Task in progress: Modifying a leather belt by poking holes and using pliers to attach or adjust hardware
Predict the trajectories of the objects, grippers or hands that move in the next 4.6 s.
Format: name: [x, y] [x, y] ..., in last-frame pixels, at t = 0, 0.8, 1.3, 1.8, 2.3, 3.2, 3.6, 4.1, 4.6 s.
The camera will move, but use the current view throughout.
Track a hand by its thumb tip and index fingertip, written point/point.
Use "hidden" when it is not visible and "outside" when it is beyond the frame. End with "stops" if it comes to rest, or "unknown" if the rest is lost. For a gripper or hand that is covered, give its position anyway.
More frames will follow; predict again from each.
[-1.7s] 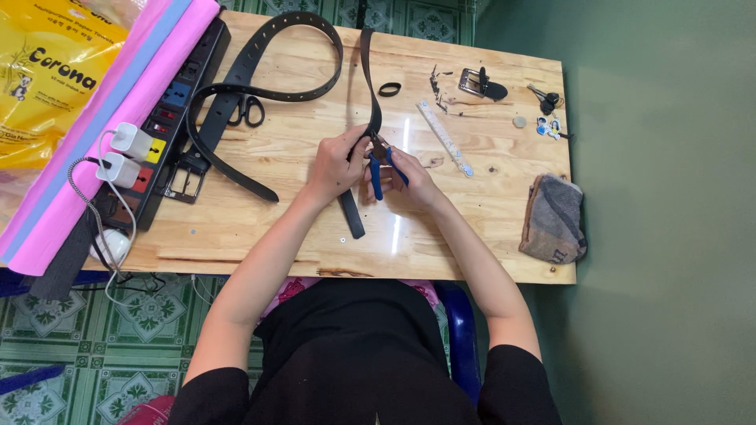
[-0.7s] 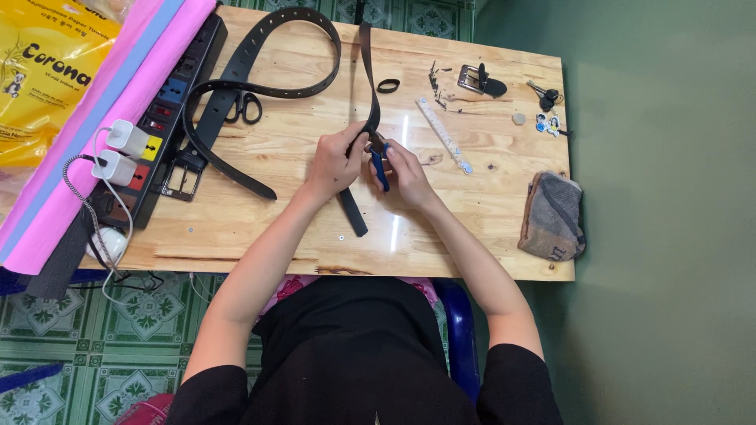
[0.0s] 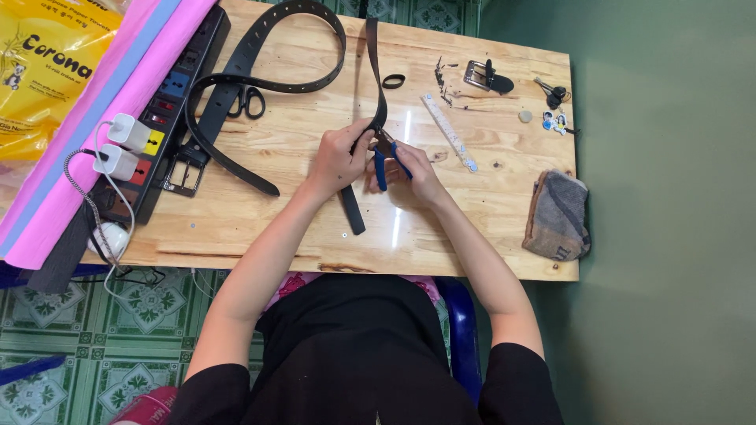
blue-handled pliers: [386, 155] [390, 155] [388, 156] [392, 156] [402, 146] [401, 160] [388, 159] stops
right hand: [396, 146]/[372, 146] [402, 147]/[377, 147] [397, 146]/[376, 142] [398, 144]/[379, 158] [397, 152]/[395, 128] [407, 151]/[383, 152] [394, 150]/[369, 136] [390, 147]/[368, 133] [390, 147]/[366, 146]

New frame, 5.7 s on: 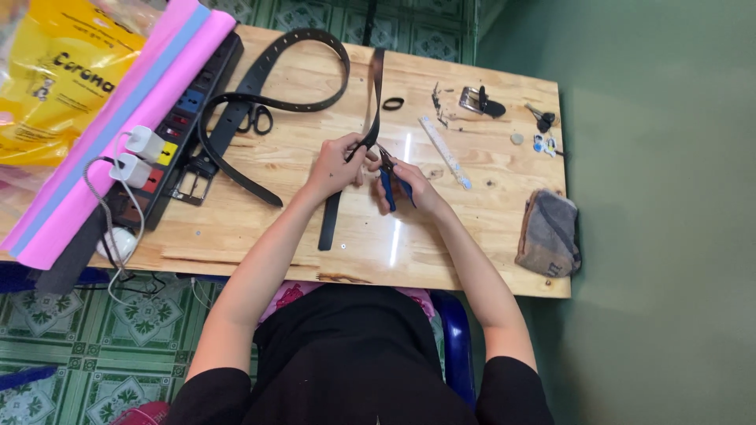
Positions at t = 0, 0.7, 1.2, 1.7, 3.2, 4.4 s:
black leather belt strap without buckle: [373, 131] [360, 128] [359, 126] [354, 127] [361, 128] [376, 143]
left hand: [366, 148]/[377, 150] [361, 140]/[355, 153] [359, 134]/[350, 154] [357, 139]/[347, 148] [361, 140]/[350, 152] [362, 156]/[356, 171]
right hand: [393, 166]/[370, 167] [397, 164]/[372, 163] [396, 162]/[371, 160] [398, 162]/[372, 159] [399, 161]/[374, 159] [394, 170]/[368, 187]

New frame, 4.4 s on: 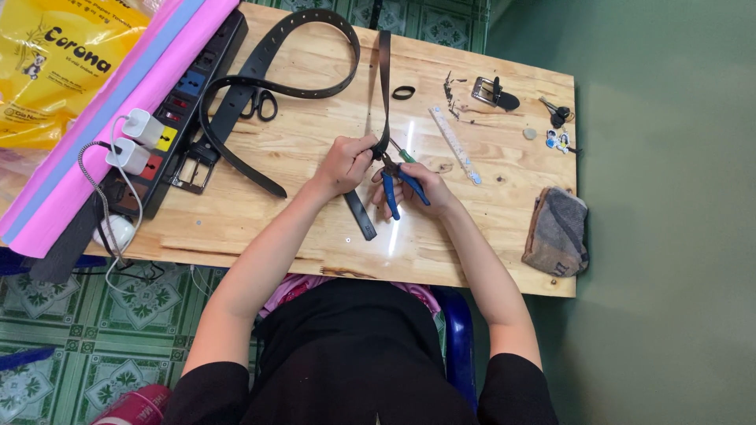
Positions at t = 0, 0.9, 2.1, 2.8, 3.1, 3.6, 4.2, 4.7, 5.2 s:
left hand: [371, 149]/[363, 165] [363, 159]/[368, 166] [359, 159]/[354, 167] [361, 160]/[347, 167] [359, 156]/[349, 165] [361, 158]/[357, 168] [365, 151]/[364, 162] [371, 135]/[366, 152] [363, 139]/[368, 155]
right hand: [403, 165]/[375, 182] [394, 170]/[379, 190] [390, 175]/[368, 189] [382, 176]/[374, 201] [381, 175]/[378, 204] [389, 172]/[376, 196] [385, 173]/[377, 194] [391, 173]/[370, 186] [395, 172]/[370, 180]

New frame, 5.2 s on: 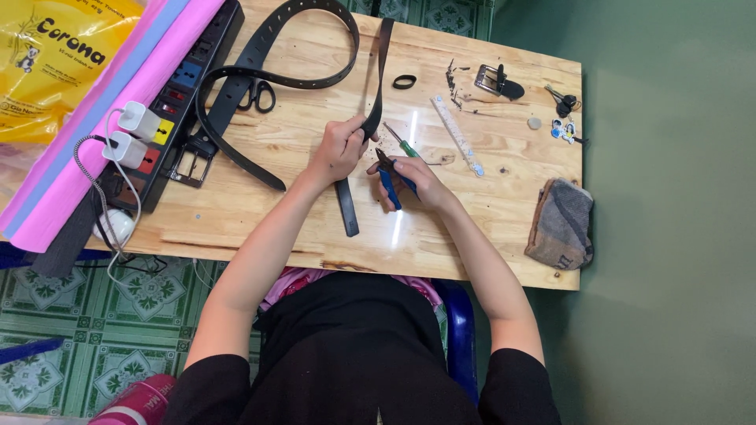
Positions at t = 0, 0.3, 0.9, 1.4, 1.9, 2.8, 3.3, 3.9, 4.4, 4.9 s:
black leather belt strap without buckle: [374, 117] [377, 120] [382, 123] [384, 124] [389, 128] [380, 121] stops
left hand: [362, 129]/[368, 145] [365, 131]/[365, 152] [369, 139]/[367, 144] [371, 142]/[374, 134] [372, 146]/[375, 141] [375, 138]/[370, 141] [370, 132]/[368, 144] stops
right hand: [394, 163]/[370, 172] [396, 162]/[370, 170] [392, 153]/[378, 166] [392, 152]/[379, 162] [387, 156]/[376, 165] [397, 153]/[376, 163] [400, 152]/[375, 156] stops

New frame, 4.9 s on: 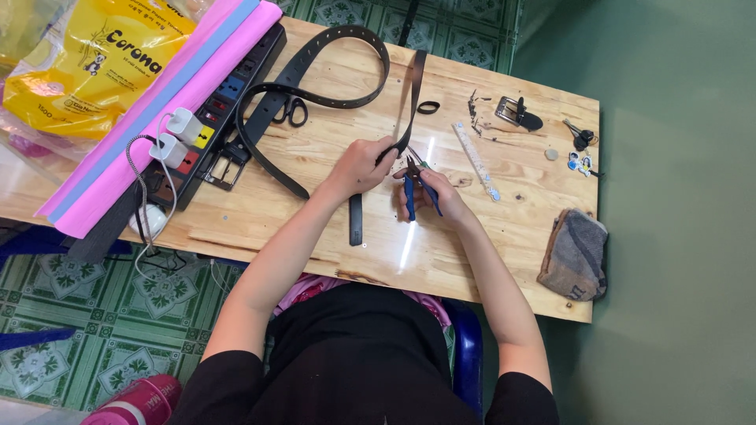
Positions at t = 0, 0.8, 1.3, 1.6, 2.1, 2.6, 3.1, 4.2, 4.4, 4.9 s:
black leather belt strap without buckle: [405, 137] [402, 135] [406, 138] [410, 141] [413, 141] [419, 149] [419, 152] [411, 141] stops
left hand: [395, 150]/[386, 161] [395, 149]/[385, 157] [394, 156]/[394, 156] [398, 157]/[404, 152] [394, 165]/[410, 141] [399, 164]/[416, 156] [398, 163]/[409, 171] [398, 155]/[402, 151] stops

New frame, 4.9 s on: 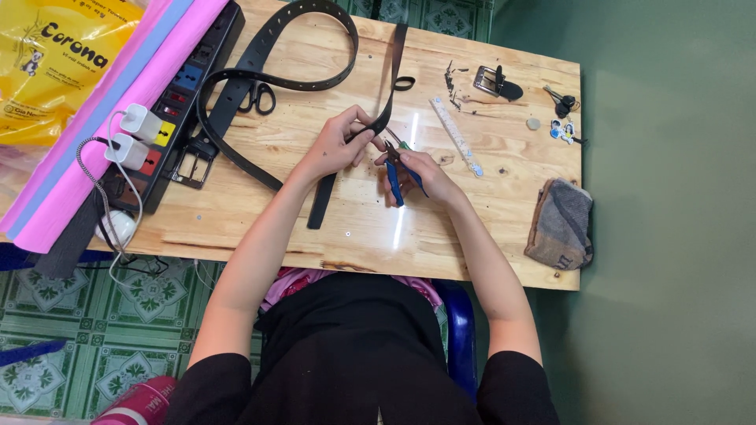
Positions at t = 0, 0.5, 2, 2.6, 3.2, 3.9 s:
black leather belt strap without buckle: [383, 119] [363, 111] [380, 114] [386, 120] stops
left hand: [370, 135]/[375, 128] [366, 130]/[361, 104] [372, 117]/[382, 113] [378, 130]/[384, 120] [380, 135]/[389, 125] [378, 129]/[386, 120]

